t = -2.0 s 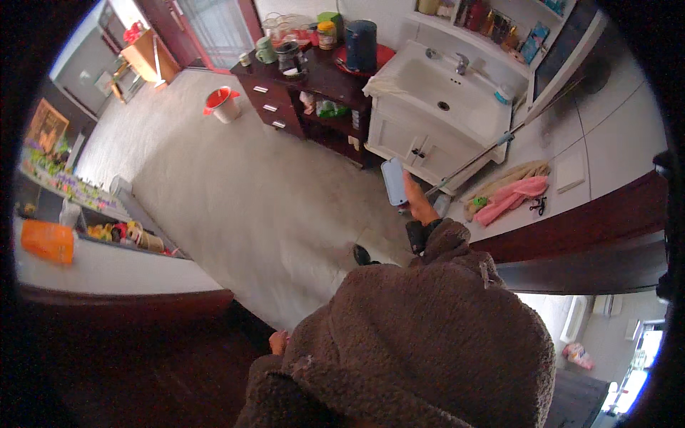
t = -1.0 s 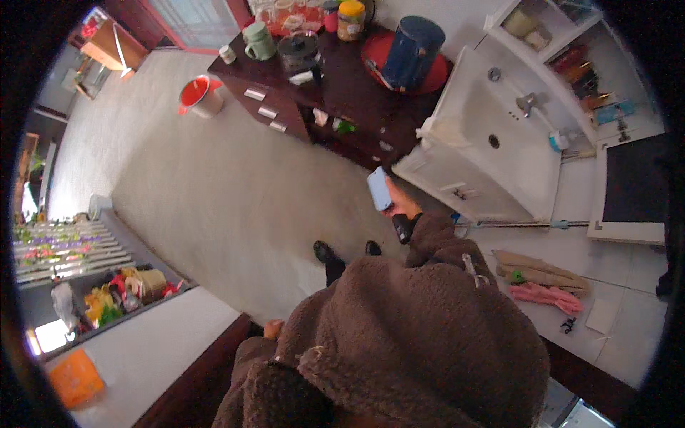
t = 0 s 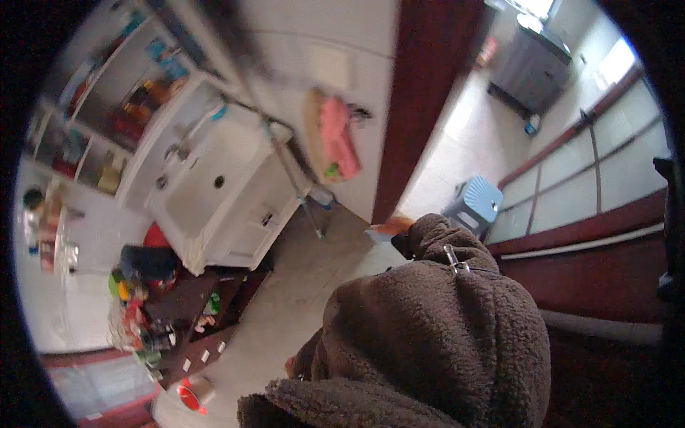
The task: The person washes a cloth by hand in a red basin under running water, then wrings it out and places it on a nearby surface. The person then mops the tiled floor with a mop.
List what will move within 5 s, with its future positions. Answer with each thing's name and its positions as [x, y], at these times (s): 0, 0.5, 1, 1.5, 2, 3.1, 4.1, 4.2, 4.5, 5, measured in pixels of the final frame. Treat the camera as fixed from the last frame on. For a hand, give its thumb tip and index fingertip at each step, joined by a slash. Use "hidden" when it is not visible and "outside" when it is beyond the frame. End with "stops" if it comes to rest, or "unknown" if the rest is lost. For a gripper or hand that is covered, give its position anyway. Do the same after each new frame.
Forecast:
light blue smartphone: [377, 233] [471, 231] [495, 190] [489, 163] [456, 119] [297, 58] hidden hidden hidden hidden
left hand: [298, 347]/[298, 349] [315, 223]/[308, 220] [266, 130]/[243, 126] [344, 238]/[320, 231] [366, 201]/[348, 200] [362, 165]/[351, 170] [393, 86]/[390, 87] [398, 84]/[395, 85] [425, 83]/[424, 85] [425, 65]/[424, 67]
right hand: [376, 230]/[391, 231] [473, 225]/[472, 235] [495, 179]/[491, 190] [495, 153]/[487, 164] [457, 110]/[454, 121] [295, 57]/[294, 61] [537, 120]/[537, 125] [543, 126]/[543, 132] [563, 168]/[563, 171] [585, 179]/[585, 191]

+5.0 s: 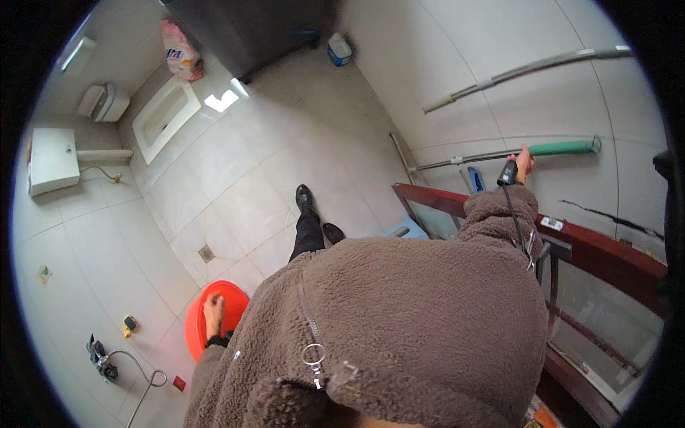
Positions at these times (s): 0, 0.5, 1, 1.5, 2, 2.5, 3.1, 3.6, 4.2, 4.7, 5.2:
floor squeegee mop with green handle: [499, 155] [342, 146] [327, 110] [319, 98] [260, 73] [279, 60] [279, 21] [233, 46] [269, 76] [121, 116] [107, 126]
left hand: [222, 296]/[221, 292] [301, 148]/[300, 122] [290, 122]/[278, 131] [286, 116]/[273, 123] [221, 104]/[206, 110] [222, 73]/[214, 84] [226, 27]/[220, 36] [187, 58]/[180, 77] [246, 65]/[247, 74] [109, 117]/[106, 130] [97, 153]/[93, 161]
right hand: [519, 141]/[524, 152] [342, 149]/[342, 145] [325, 142]/[332, 138] [318, 126]/[326, 131] [256, 114]/[268, 118] [278, 111]/[282, 111] [267, 81]/[270, 81] [237, 114]/[243, 114] [311, 113]/[318, 110] [173, 134]/[182, 135] [166, 137]/[173, 130]

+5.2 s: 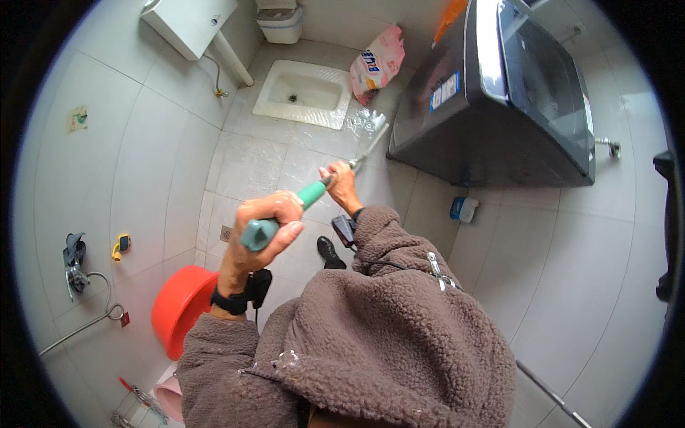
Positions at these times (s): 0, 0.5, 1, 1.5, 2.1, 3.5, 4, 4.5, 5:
floor squeegee mop with green handle: [326, 182] [311, 111] [310, 131] [359, 306] [479, 338] [371, 188] [434, 326] [466, 345] [370, 350]
left hand: [302, 226]/[290, 228] [286, 99]/[273, 108] [312, 130]/[300, 144] [421, 370]/[426, 375] [527, 363]/[530, 356] [421, 240]/[424, 247] [496, 361]/[500, 362] [508, 371]/[514, 366] [402, 381]/[411, 380]
right hand: [319, 171]/[329, 173] [304, 126]/[313, 129] [296, 150]/[305, 149] [346, 291]/[342, 286] [467, 317]/[463, 318] [362, 177]/[359, 175] [416, 303]/[411, 301] [453, 319]/[450, 322] [376, 328]/[370, 331]

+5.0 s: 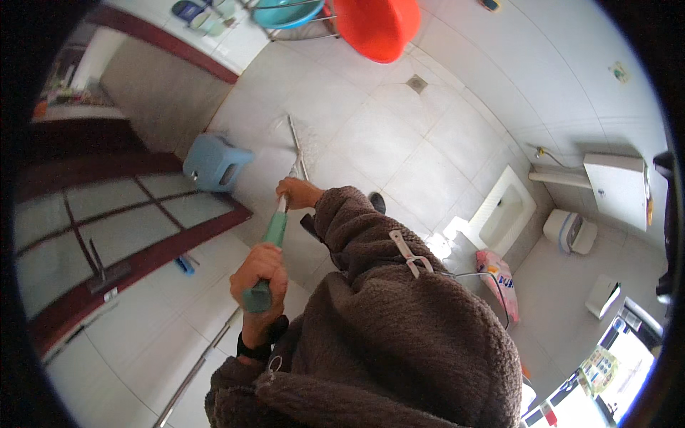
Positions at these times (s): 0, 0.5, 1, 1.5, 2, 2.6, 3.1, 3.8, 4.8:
floor squeegee mop with green handle: [283, 204] [439, 166] [475, 208] [301, 164] [187, 181] [262, 102] [445, 108] [497, 186] [201, 99]
left hand: [282, 266]/[277, 278] [489, 224]/[477, 224] [469, 223]/[462, 220] [214, 200]/[207, 208] [155, 227]/[154, 231] [250, 114]/[239, 120] [489, 123]/[478, 114] [502, 189]/[497, 183] [143, 124]/[135, 132]
right hand: [282, 206]/[281, 199] [405, 164]/[408, 166] [458, 203]/[463, 208] [313, 161]/[321, 162] [209, 181]/[211, 175] [263, 117]/[267, 115] [411, 115]/[413, 120] [476, 186]/[479, 189] [217, 110]/[228, 110]

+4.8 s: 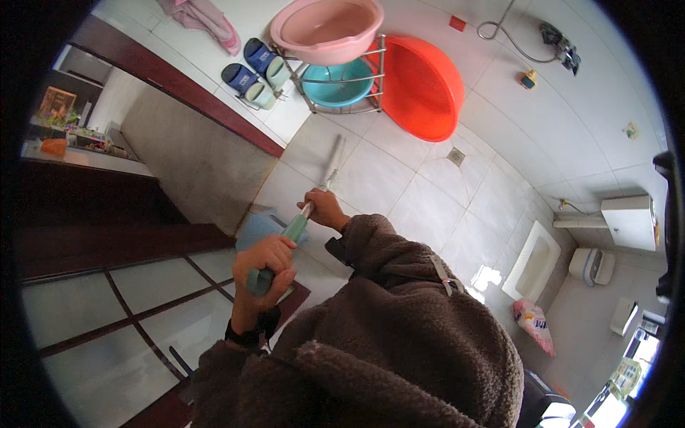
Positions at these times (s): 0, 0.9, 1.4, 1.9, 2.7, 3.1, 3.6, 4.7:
floor squeegee mop with green handle: [306, 211] [342, 166] [451, 203] [319, 213] [429, 227] [503, 227] [482, 181] [550, 199]
left hand: [293, 267]/[282, 274] [337, 188]/[328, 193] [456, 209]/[452, 215] [313, 255]/[306, 267] [450, 274]/[438, 279] [520, 254]/[515, 260] [537, 222]/[531, 225] [575, 175]/[573, 171]
right hand: [299, 207]/[309, 207] [333, 175]/[338, 173] [431, 204]/[433, 201] [306, 212]/[313, 208] [406, 228]/[411, 223] [475, 221]/[478, 218] [438, 172]/[442, 171] [522, 208]/[522, 206]

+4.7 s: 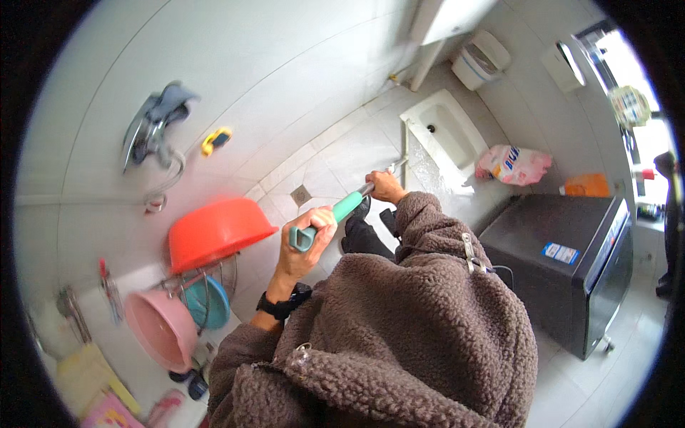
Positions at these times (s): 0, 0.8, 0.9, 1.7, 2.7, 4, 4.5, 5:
floor squeegee mop with green handle: [366, 189] [391, 135] [391, 137] [366, 334] [435, 267] [490, 177] [474, 150] [450, 206]
left hand: [332, 227]/[325, 233] [385, 106]/[370, 105] [384, 110]/[369, 109] [377, 346]/[376, 338] [463, 262]/[457, 252] [499, 149]/[496, 150] [506, 110]/[497, 111] [478, 163]/[469, 163]
right hand: [370, 190]/[368, 186] [379, 144]/[377, 144] [379, 145]/[378, 145] [364, 314]/[361, 318] [422, 245]/[417, 251] [469, 181]/[470, 183] [444, 156]/[445, 156] [425, 207]/[425, 213]

